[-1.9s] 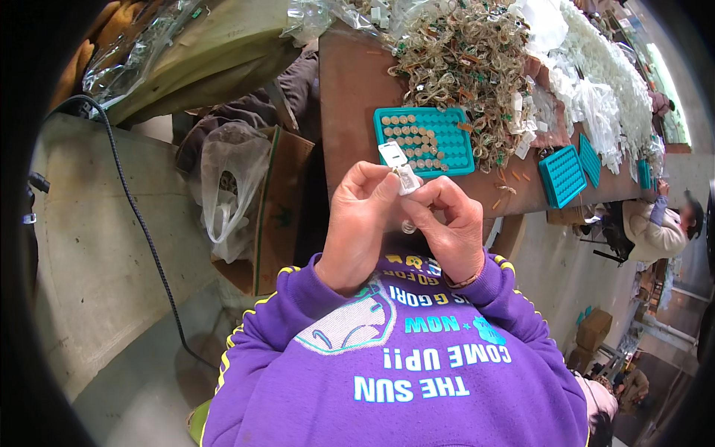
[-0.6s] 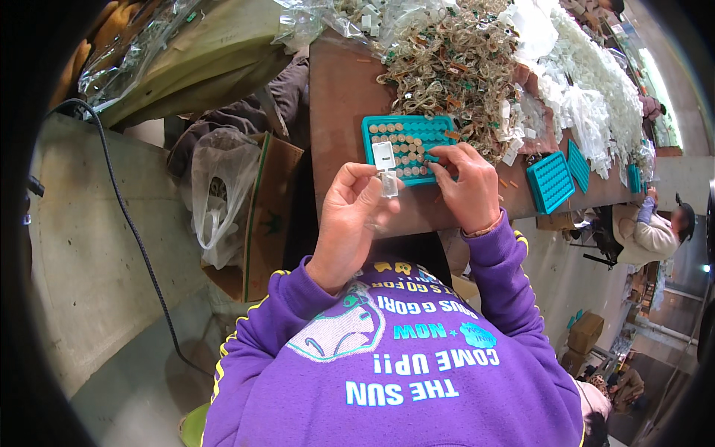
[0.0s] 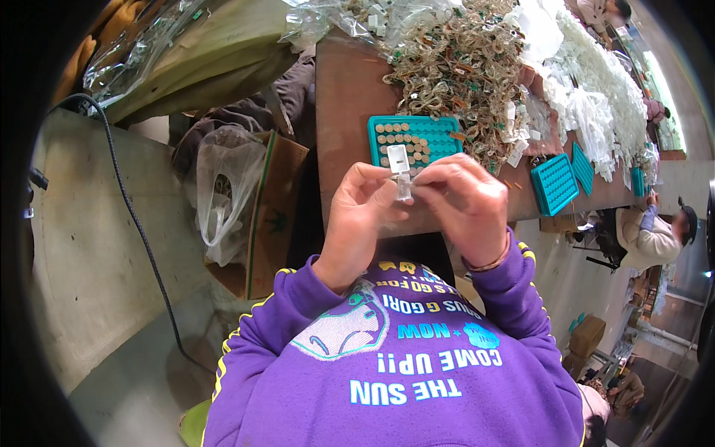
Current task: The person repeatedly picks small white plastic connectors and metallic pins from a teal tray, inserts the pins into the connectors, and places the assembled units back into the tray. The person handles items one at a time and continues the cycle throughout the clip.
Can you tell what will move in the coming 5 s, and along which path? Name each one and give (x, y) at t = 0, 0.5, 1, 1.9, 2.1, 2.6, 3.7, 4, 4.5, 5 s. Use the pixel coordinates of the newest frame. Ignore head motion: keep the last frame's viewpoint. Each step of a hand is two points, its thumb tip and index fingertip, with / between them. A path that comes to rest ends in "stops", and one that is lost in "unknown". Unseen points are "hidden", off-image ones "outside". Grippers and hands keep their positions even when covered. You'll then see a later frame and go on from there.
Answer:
white hinged plastic battery case: (401, 173) (408, 178) (409, 176) (400, 170) (403, 172) (401, 173) (426, 194) (424, 194) (434, 199) (434, 192)
coiled LED wire with circuit board: hidden hidden (391, 239) hidden hidden (391, 237) (405, 226) (409, 226) (429, 236) (419, 228)
silver button cell: hidden hidden hidden (413, 172) (405, 180) (402, 182) hidden hidden hidden hidden
left hand: (390, 181)/(390, 176) (395, 186)/(399, 182) (392, 181)/(398, 180) (385, 175)/(390, 171) (392, 181)/(394, 178) (389, 181)/(397, 175) (406, 186)/(429, 179) (413, 190)/(425, 185) (426, 199)/(429, 197) (418, 185)/(429, 178)
right hand: (425, 186)/(427, 176) (428, 195)/(421, 184) (422, 204)/(411, 188) (421, 171)/(427, 162) (411, 184)/(417, 173) (416, 199)/(411, 179) (426, 200)/(433, 186) (423, 200)/(431, 183) (429, 211)/(438, 189) (486, 194)/(494, 172)

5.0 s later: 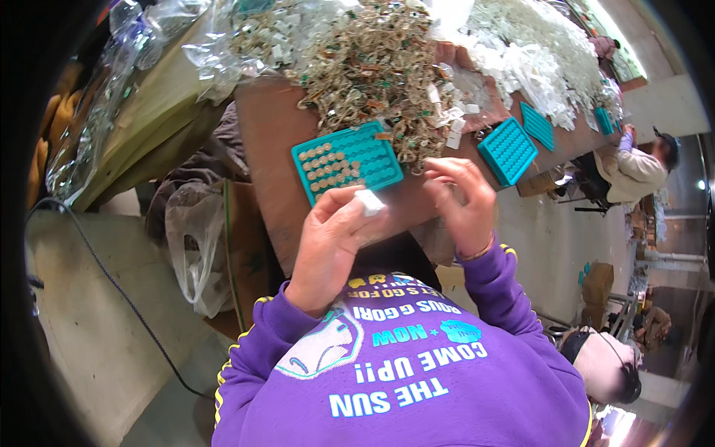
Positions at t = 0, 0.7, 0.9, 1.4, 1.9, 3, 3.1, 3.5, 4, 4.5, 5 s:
white hinged plastic battery case: (369, 202) (340, 198) (336, 203) (341, 200) (349, 204) (358, 209) (360, 207) (362, 206) (358, 210) (319, 91) hidden
coiled LED wire with circuit board: (363, 241) (344, 234) (341, 234) hidden hidden hidden hidden hidden hidden hidden hidden
thin plastic insulating tab: hidden hidden (466, 165) (381, 181) (362, 200) (363, 203) (364, 202) (370, 197) (363, 202) hidden hidden
left hand: (350, 201)/(361, 190) (322, 201)/(332, 187) (323, 205)/(328, 191) (321, 200)/(334, 189) (331, 201)/(348, 182) (343, 202)/(361, 189) (345, 200)/(363, 188) (342, 201)/(360, 189) (343, 204)/(359, 191) (327, 98)/(322, 53) (334, 161)/(331, 139)
right hand: (426, 187)/(428, 162) (463, 144)/(464, 145) (469, 147)/(471, 144) (390, 182)/(388, 171) (378, 195)/(354, 173) (373, 203)/(373, 198) (373, 200)/(375, 197) (379, 200)/(379, 196) (372, 202)/(371, 198) (387, 204)/(397, 172) (441, 106)/(448, 98)

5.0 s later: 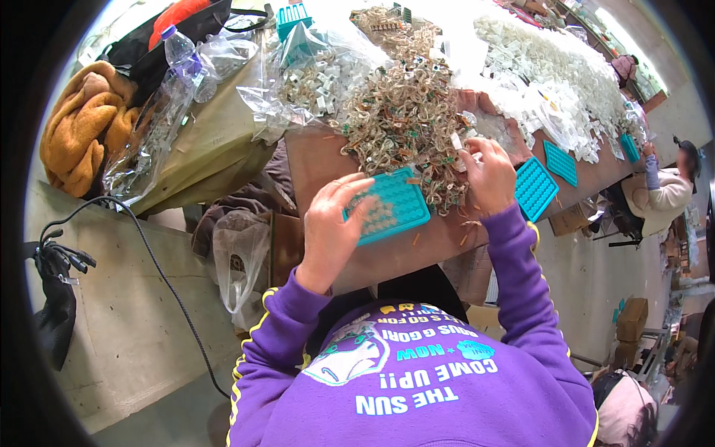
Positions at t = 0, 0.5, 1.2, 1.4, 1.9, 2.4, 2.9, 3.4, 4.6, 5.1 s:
white hinged plastic battery case: (458, 144) (406, 203) (347, 203) (339, 220) (338, 222) (351, 218) (338, 223) (357, 230) (373, 221) (389, 241)
coiled LED wire with circuit board: hidden hidden (400, 189) (400, 191) (431, 139) (385, 224) (407, 216) (409, 227) (408, 263) (405, 295)
left hand: (370, 202)/(368, 183) (391, 193)/(411, 196) (340, 210)/(346, 186) (350, 222)/(353, 197) (359, 216)/(361, 208) (376, 208)/(377, 191) (364, 214)/(371, 200) (385, 225)/(383, 215) (381, 240)/(369, 228) (389, 266)/(381, 252)
right hand: (464, 152)/(470, 144) (424, 218)/(412, 209) (416, 199)/(411, 180) (404, 201)/(406, 182) (443, 137)/(436, 133) (394, 202)/(380, 208) (408, 223)/(410, 219) (400, 228)/(397, 212) (392, 234)/(387, 234) (396, 261)/(397, 256)

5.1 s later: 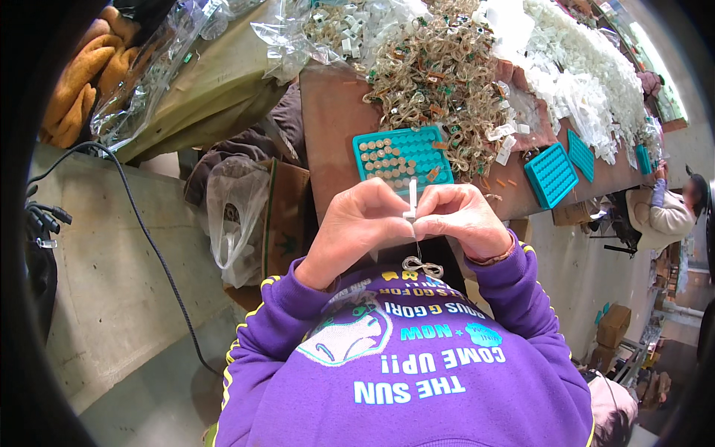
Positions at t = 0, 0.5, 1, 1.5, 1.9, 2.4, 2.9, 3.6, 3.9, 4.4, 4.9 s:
white hinged plastic battery case: (412, 203) (406, 194) (400, 195) (399, 198) (396, 199) (396, 201) (399, 199) (397, 201) (393, 198) (399, 202) (397, 203)
coiled LED wire with circuit board: (422, 266) (441, 242) (443, 222) (444, 226) (423, 237) (425, 239) (440, 231) (425, 242) (435, 231) (435, 238) (424, 246)
left hand: (409, 231)/(401, 215) (405, 210)/(396, 202) (400, 194)/(392, 197) (399, 199)/(394, 204) (403, 209)/(382, 207) (406, 214)/(384, 210) (404, 211)/(384, 206) (406, 217)/(385, 210) (400, 212)/(380, 206) (400, 206)/(386, 209) (404, 218)/(384, 211)
right hand: (418, 227)/(418, 221) (449, 189)/(422, 211) (410, 213)/(420, 213) (411, 214)/(422, 213) (416, 216)/(419, 219) (415, 219)/(423, 220) (411, 223)/(424, 225) stops

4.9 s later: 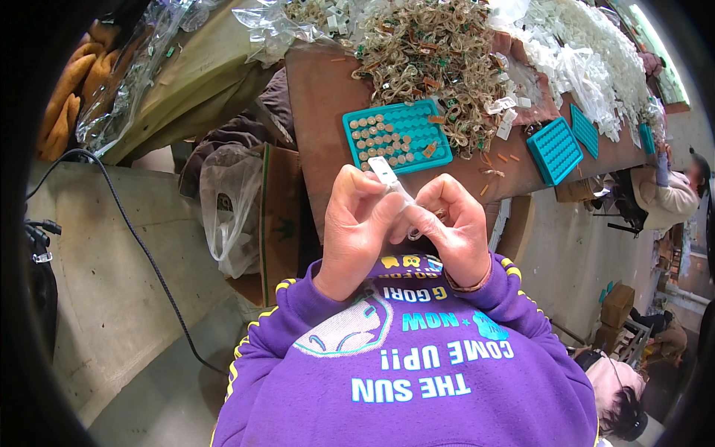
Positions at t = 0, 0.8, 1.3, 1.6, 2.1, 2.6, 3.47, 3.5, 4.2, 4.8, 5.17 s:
white hinged plastic battery case: (391, 182) (384, 175) (392, 176) (391, 176) (389, 171) (385, 173) (353, 168) (354, 168) (352, 157) (372, 155) (374, 158)
coiled LED wire with circuit board: (422, 228) (434, 222) (433, 218) (437, 215) (434, 214) (424, 226) (363, 234) (365, 235) (357, 217) (372, 212) (373, 214)
silver button cell: hidden hidden hidden hidden hidden hidden hidden hidden (395, 134) (377, 165) (378, 169)
left hand: (399, 198)/(377, 192) (394, 196)/(371, 189) (389, 179)/(381, 184) (397, 183)/(381, 183) (390, 174)/(380, 176) (390, 188)/(372, 182) (342, 179)/(340, 176) (345, 180)/(342, 176) (337, 168)/(345, 156) (358, 167)/(362, 159) (364, 171)/(366, 161)
right hand: (405, 208)/(417, 208) (420, 210)/(420, 209) (413, 210)/(415, 210) (423, 196)/(419, 200) (408, 212)/(407, 207) (413, 206)/(410, 207) (424, 146)/(422, 132) (420, 143)/(417, 130) (402, 135)/(400, 128) (389, 171)/(388, 161) (392, 175)/(386, 164)

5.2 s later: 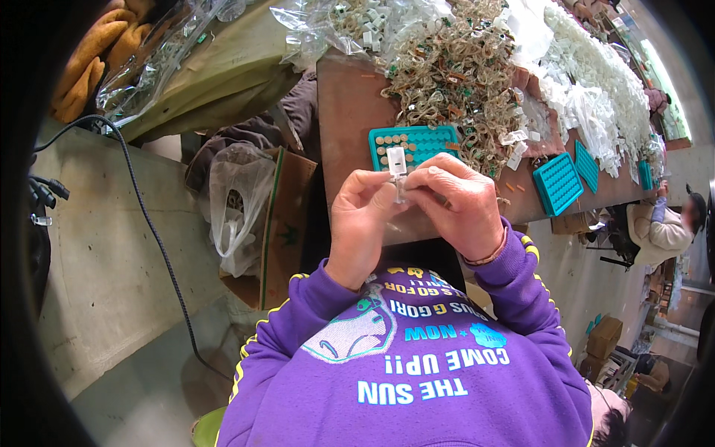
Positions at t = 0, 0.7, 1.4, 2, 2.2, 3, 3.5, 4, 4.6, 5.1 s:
white hinged plastic battery case: (399, 174) (408, 180) (388, 174) (395, 175) (394, 174) (402, 178) (427, 192) (411, 196) (426, 205) (420, 203)
coiled LED wire with circuit board: (392, 227) (393, 233) (385, 232) (388, 234) (387, 231) (396, 236) (405, 249) (410, 248) (415, 246) (410, 236)
silver button cell: hidden hidden (427, 171) (423, 169) (419, 167) (402, 184) hidden hidden hidden hidden
left hand: (388, 186)/(390, 177) (395, 188)/(401, 181) (373, 180)/(382, 173) (377, 179)/(385, 174) (378, 178)/(386, 174) (387, 184)/(393, 180) (409, 196)/(422, 187) (396, 180)/(425, 178) (415, 203)/(426, 193) (401, 193)/(415, 179)
right hand: (413, 192)/(411, 181) (423, 196)/(416, 185) (451, 157)/(448, 140) (429, 171)/(430, 164) (426, 167)/(431, 158) (417, 199)/(413, 186) (427, 181)/(420, 165) (418, 216)/(415, 190) (429, 212)/(429, 194) (418, 217)/(428, 191)

